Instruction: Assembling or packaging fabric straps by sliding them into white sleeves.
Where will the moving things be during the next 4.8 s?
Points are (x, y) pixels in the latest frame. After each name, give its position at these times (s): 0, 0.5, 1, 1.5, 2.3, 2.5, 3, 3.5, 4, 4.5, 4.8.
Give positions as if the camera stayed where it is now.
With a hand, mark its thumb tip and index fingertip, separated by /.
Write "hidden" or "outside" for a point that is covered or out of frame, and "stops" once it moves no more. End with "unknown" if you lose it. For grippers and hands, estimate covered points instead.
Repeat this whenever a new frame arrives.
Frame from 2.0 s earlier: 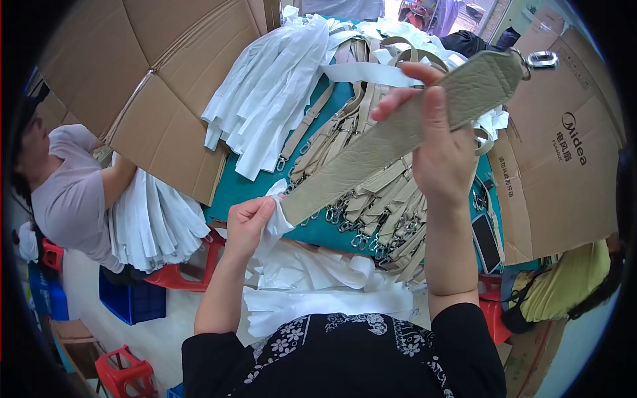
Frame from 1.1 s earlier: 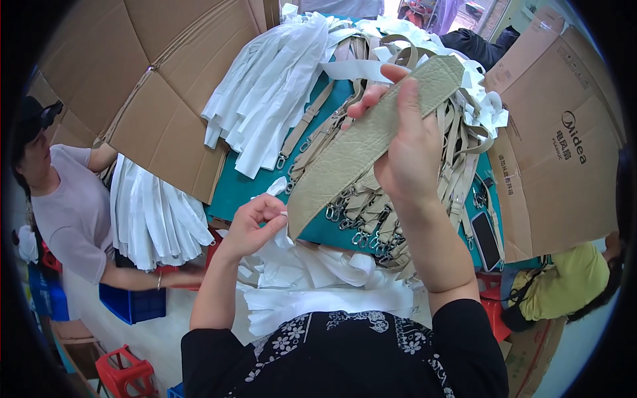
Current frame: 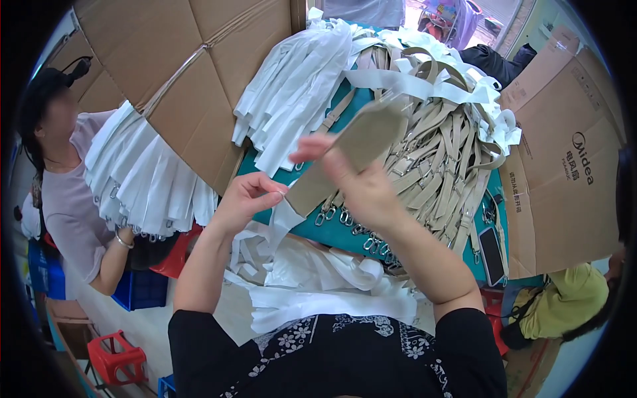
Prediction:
beige strap with metal clasps: (343, 157) (312, 200) (326, 211) hidden hidden hidden hidden hidden hidden hidden hidden
white fabric sleeve: (282, 222) (288, 227) (304, 234) (384, 311) (357, 305) stops
beige strap with metal clasps: hidden hidden hidden hidden hidden hidden hidden hidden (398, 124) (409, 156) (416, 164)
white fabric sleeve: hidden hidden hidden hidden hidden hidden (376, 280) (355, 251) (344, 245) (353, 244) (352, 251)
left hand: (280, 197)/(278, 195) (294, 201)/(292, 200) (301, 217)/(309, 200) (308, 317)/(304, 308) (289, 200)/(279, 199) (343, 271)/(328, 269) (372, 281)/(371, 278) (355, 256)/(355, 251) (350, 239)/(349, 237) (352, 249)/(346, 249) (355, 253)/(350, 250)
right hand: (330, 153)/(305, 144) (317, 189)/(312, 186) (331, 196)/(319, 202) (503, 282)/(498, 278) (445, 289)/(443, 288) (399, 289)/(400, 288) (390, 285)/(391, 276) (413, 164)/(413, 163) (373, 141)/(392, 142) (412, 157)/(402, 159) (417, 169)/(406, 169)

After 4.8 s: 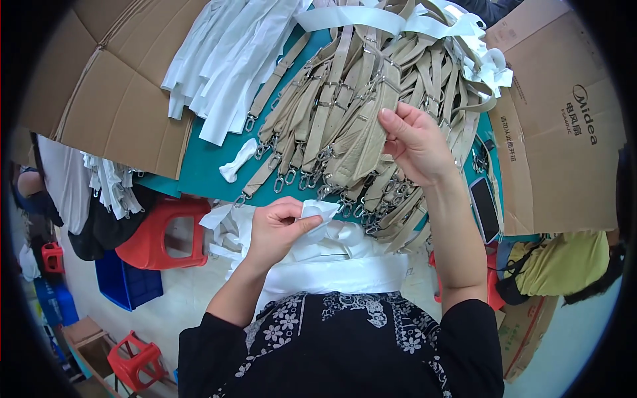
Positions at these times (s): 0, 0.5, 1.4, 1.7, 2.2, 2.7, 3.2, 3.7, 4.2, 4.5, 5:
beige strap with metal clasps: (381, 104) (364, 92) (339, 87) (341, 85) (344, 96) (345, 112) (335, 94) (349, 94) (346, 115) (322, 126) (306, 139)
white fabric sleeve: (315, 221) (311, 215) (303, 212) (302, 220) (298, 222) (312, 221) (300, 214) (226, 189) (290, 205) (268, 211) (221, 207)
left hand: (319, 222)/(313, 219) (312, 212)/(315, 205) (294, 191)/(306, 191) (298, 206)/(305, 215) (289, 204)/(299, 192) (306, 205)/(317, 215) (292, 200)/(300, 209) (228, 152)/(222, 168) (283, 193)/(288, 197) (263, 197)/(273, 201) (203, 193)/(221, 189)
right hand: (384, 111)/(369, 112) (351, 125)/(348, 126) (310, 178)/(312, 174) (330, 133)/(317, 132) (317, 165)/(313, 157) (333, 192)/(324, 190) (314, 153)/(311, 149) (320, 110)/(311, 114) (304, 195)/(302, 188) (290, 179)/(287, 178) (269, 169)/(274, 153)

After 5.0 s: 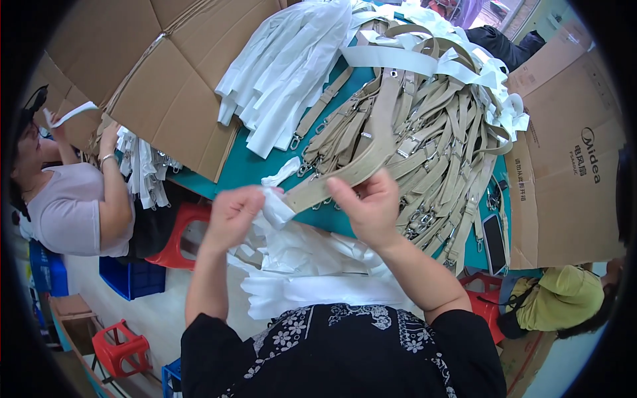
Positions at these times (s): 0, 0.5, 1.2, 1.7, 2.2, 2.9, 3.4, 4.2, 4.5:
beige strap with metal clasps: (366, 164) (360, 171) (372, 166) (367, 151) (355, 163) (328, 203) hidden hidden hidden
white fabric sleeve: (275, 211) (261, 221) (234, 253) (301, 215) (299, 220) (298, 230) (322, 239) (354, 295) (354, 295)
left hand: (261, 195)/(276, 195) (259, 197)/(247, 203) (260, 198)/(259, 208) (300, 193)/(310, 195) (290, 205)/(298, 212) (293, 210)/(299, 216) (310, 244)/(312, 225) (281, 182)/(278, 180) (280, 182)/(272, 184)
right hand: (331, 184)/(336, 172) (359, 160)/(355, 161) (399, 155)/(387, 153) (330, 196)/(328, 188) (327, 179)/(323, 175) (313, 203)/(308, 194) (355, 224)/(348, 222) (455, 291)/(451, 296) (450, 281)/(449, 288)

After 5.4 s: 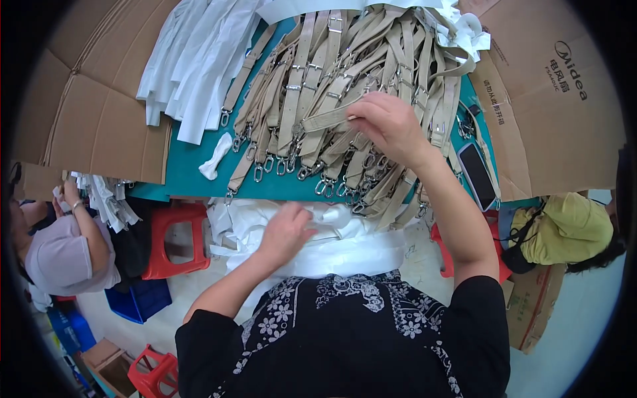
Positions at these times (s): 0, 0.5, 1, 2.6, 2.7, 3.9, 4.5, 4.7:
beige strap with metal clasps: (343, 116) (310, 190) (314, 179) (325, 176) (323, 185) (327, 188) (323, 205) (305, 197)
white fabric sleeve: hidden (292, 209) (274, 231) (138, 293) (155, 312) (301, 217) (281, 227) (283, 237)
left hand: (311, 229)/(306, 220) (287, 206)/(287, 201) (261, 265)/(265, 249) (65, 350)/(61, 335) (87, 329)/(89, 317) (301, 223)/(293, 222) (281, 233)/(274, 233) (279, 241)/(271, 240)
right hand: (354, 126)/(353, 116) (306, 212)/(303, 192) (314, 207)/(319, 194) (314, 151)/(306, 152) (311, 163)/(304, 163) (311, 165)/(335, 164) (313, 196)/(338, 179) (306, 192)/(326, 172)

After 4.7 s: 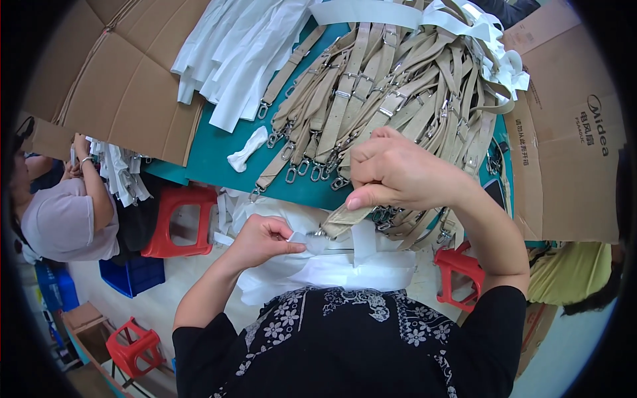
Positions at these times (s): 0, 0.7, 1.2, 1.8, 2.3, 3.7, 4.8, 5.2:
beige strap with metal clasps: (348, 215) (339, 212) (340, 218) (339, 214) (327, 214) (321, 195) (319, 185) (316, 190)
white fabric sleeve: (307, 246) (303, 243) (305, 248) (299, 246) (306, 237) (278, 224) (271, 222) (289, 216)
left hand: (303, 249)/(294, 247) (301, 250)/(290, 247) (307, 253)/(300, 248) (305, 235)/(309, 233) (300, 225)/(301, 233) (269, 212)/(276, 217) (257, 205)/(266, 209) (278, 202)/(283, 211)
right hand: (353, 211)/(372, 192) (341, 205)/(369, 194) (344, 211)/(366, 197) (334, 204)/(351, 195) (323, 207)/(322, 192) (340, 188)/(347, 177) (346, 178)/(363, 157) (286, 203)/(296, 186)

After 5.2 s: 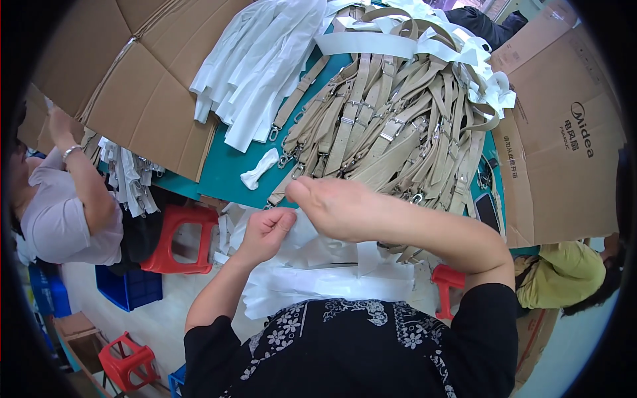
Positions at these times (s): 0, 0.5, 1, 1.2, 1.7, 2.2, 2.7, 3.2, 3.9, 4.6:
beige strap with metal clasps: (328, 203) (324, 209) (329, 220) (329, 221) hidden hidden hidden hidden hidden hidden
white fabric sleeve: (299, 231) (286, 231) (281, 232) (291, 235) (304, 236) (366, 298) (342, 287) stops
beige strap with metal clasps: hidden hidden hidden hidden hidden hidden hidden hidden (406, 124) (392, 149)
white fabric sleeve: hidden hidden hidden hidden hidden hidden hidden (234, 233) (324, 215) (327, 225)
left hand: (290, 217)/(293, 225) (281, 214)/(286, 218) (278, 220)/(278, 221) (286, 217)/(292, 218) (304, 219)/(302, 207) (260, 287)/(250, 289) (232, 226)/(237, 235) (223, 235)/(226, 231) (324, 217)/(325, 210) (331, 230)/(324, 227)
right hand: (300, 215)/(308, 201) (348, 201)/(369, 185) (363, 219)/(370, 214) (349, 219)/(349, 206) (304, 234)/(316, 220) (485, 288)/(483, 288) (446, 276)/(450, 271) (427, 279)/(433, 278) (374, 145)/(397, 154) (376, 170)/(365, 153)

